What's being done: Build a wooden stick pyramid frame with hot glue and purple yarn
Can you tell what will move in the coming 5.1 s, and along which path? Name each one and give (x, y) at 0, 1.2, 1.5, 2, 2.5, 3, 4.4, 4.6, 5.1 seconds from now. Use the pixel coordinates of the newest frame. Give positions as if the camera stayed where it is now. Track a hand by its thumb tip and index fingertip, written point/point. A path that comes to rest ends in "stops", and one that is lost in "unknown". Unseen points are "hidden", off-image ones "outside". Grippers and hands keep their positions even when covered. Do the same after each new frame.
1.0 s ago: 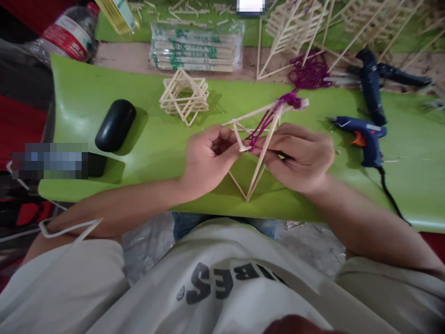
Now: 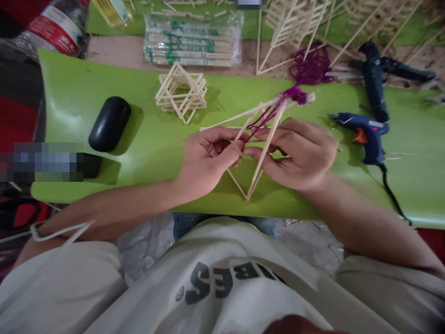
small wooden stick piece: (243, 130) (246, 133) (247, 136) (247, 134) (247, 133) (251, 132) (251, 145) (252, 144) (253, 147)
left hand: (250, 143)/(252, 139) (258, 151)/(257, 143) (262, 158)/(258, 152) (257, 152)/(257, 149) (256, 156)/(261, 152) (258, 147)/(258, 154) (245, 144)/(247, 142) (251, 147)/(247, 143) (254, 154)/(254, 145)
right hand: (250, 145)/(254, 141) (253, 148)/(249, 152) (249, 151)/(254, 157) (253, 150)/(245, 152) (249, 148)/(248, 148) (244, 152)/(248, 151) (252, 158)/(251, 158) (249, 154)/(248, 151) (244, 153)/(245, 149)

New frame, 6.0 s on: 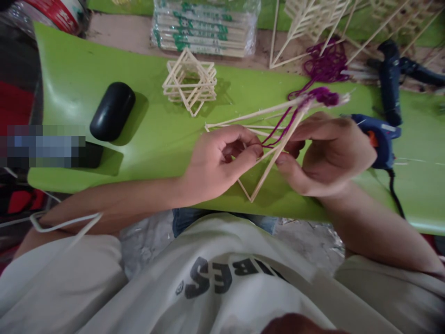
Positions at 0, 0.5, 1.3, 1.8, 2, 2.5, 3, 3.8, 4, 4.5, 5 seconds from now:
purple yarn strand: (284, 121) (283, 121) (284, 116) (284, 115) (284, 116) (282, 114) stops
small wooden stick piece: (267, 154) (261, 160) (265, 161) (264, 162) (264, 163) hidden hidden hidden (255, 161) stops
left hand: (266, 150)/(261, 156) (262, 153)/(258, 155) (268, 152)/(261, 155) (267, 153)/(263, 152) (266, 153)/(262, 152) (268, 154)/(265, 154) (268, 158)/(261, 158) (279, 149)/(265, 143) (277, 139)/(260, 134) (269, 138)/(269, 135) (275, 147)/(275, 136)
right hand: (275, 158)/(283, 142) (261, 153)/(274, 146) (260, 159)/(270, 140) (258, 159)/(270, 141) (257, 164)/(270, 142) (255, 166)/(279, 130) (256, 167)/(274, 135) (261, 159)/(270, 134) (260, 158)/(268, 138) (259, 152)/(272, 138) (258, 162)/(274, 130)

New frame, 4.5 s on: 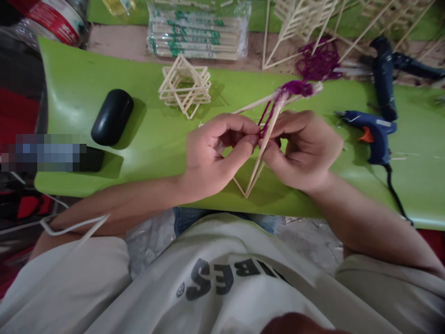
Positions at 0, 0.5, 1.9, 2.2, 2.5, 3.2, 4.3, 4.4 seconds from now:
left hand: (258, 138)/(259, 134) (264, 146)/(263, 136) (267, 150)/(260, 136) (286, 160)/(276, 136) (292, 156)/(276, 128) (269, 157)/(257, 140) (264, 140)/(252, 139) (268, 142)/(251, 138)
right hand: (251, 151)/(262, 138) (249, 161)/(262, 130) (258, 153)/(256, 141) (261, 151)/(256, 144) (256, 146)/(256, 137) (252, 152)/(260, 144) (262, 147)/(261, 138) (259, 148)/(259, 141)

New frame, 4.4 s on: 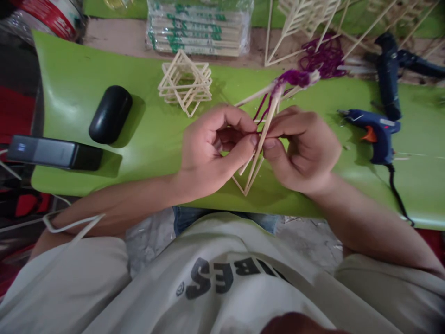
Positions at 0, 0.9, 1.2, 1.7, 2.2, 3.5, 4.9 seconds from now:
left hand: (272, 142)/(254, 137) (283, 143)/(258, 132) (287, 138)/(256, 131) (283, 141)/(249, 133) (282, 142)/(252, 133) (270, 143)/(257, 127) (266, 134)/(247, 127)
right hand: (262, 148)/(262, 140) (258, 147)/(267, 122) (263, 141)/(259, 129) (261, 145)/(258, 131) (265, 143)/(264, 134) (259, 138)/(261, 125) (260, 127)/(257, 125)

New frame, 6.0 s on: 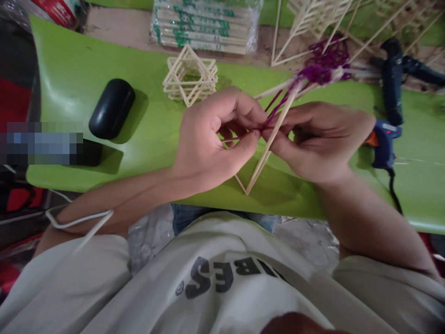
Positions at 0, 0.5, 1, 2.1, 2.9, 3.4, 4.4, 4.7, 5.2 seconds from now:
wooden stick pyramid frame: (265, 124) (264, 120) (264, 122) (266, 128) (268, 132) (270, 134) (270, 130) (270, 129) (276, 127)
purple yarn strand: (277, 104) (276, 100) (276, 102) (277, 109) (278, 114) (279, 119) (279, 111) stops
small wooden stick piece: (233, 140) (233, 140) (233, 141) hidden hidden hidden hidden hidden (254, 170)
left hand: (273, 134)/(261, 126) (267, 126)/(257, 123) (269, 129)/(257, 126) (275, 136)/(254, 130) (280, 144)/(253, 134) (283, 144)/(253, 140) (279, 140)/(260, 130) (304, 151)/(284, 117) (264, 141)/(258, 136)
right hand: (253, 149)/(264, 125) (253, 150)/(271, 121) (255, 148)/(271, 127) (261, 151)/(265, 127) (261, 160)/(259, 135) (259, 158)/(266, 142) (255, 153)/(263, 135) (278, 149)/(260, 145) (268, 152)/(270, 146)

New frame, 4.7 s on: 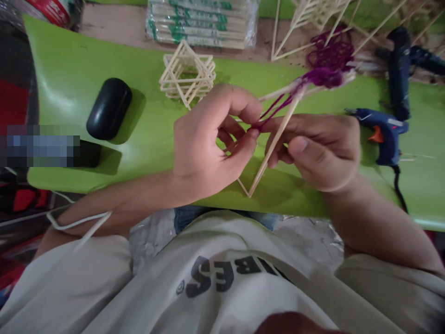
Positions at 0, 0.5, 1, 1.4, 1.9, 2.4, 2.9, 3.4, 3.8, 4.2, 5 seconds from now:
wooden stick pyramid frame: (268, 128) (275, 125) (267, 119) stops
purple yarn strand: (277, 108) (278, 107) (271, 103) (272, 102) (277, 101) (274, 101) (271, 99) (271, 103) (271, 104) (274, 96) (272, 100)
small wooden stick piece: hidden (252, 170) (252, 173) (254, 173) (254, 163) (254, 151) (254, 138) (244, 151) (249, 144) (254, 138) (256, 140)
left hand: (304, 150)/(283, 114) (263, 140)/(256, 135) (268, 144)/(259, 139) (293, 159)/(257, 139) (289, 157)/(271, 124) (297, 157)/(262, 112) (290, 139)/(257, 115) (284, 150)/(245, 126) (281, 156)/(245, 132) (282, 145)/(248, 131) (248, 137)/(247, 134)
right hand: (277, 149)/(259, 144) (268, 151)/(269, 144) (278, 141)/(268, 133) (274, 138)/(270, 137) (278, 130)/(281, 129) (287, 120)/(279, 115) (276, 128)/(273, 125) (271, 133)/(265, 133) (269, 135)/(270, 131) (273, 132)/(264, 132) (284, 126)/(277, 123)

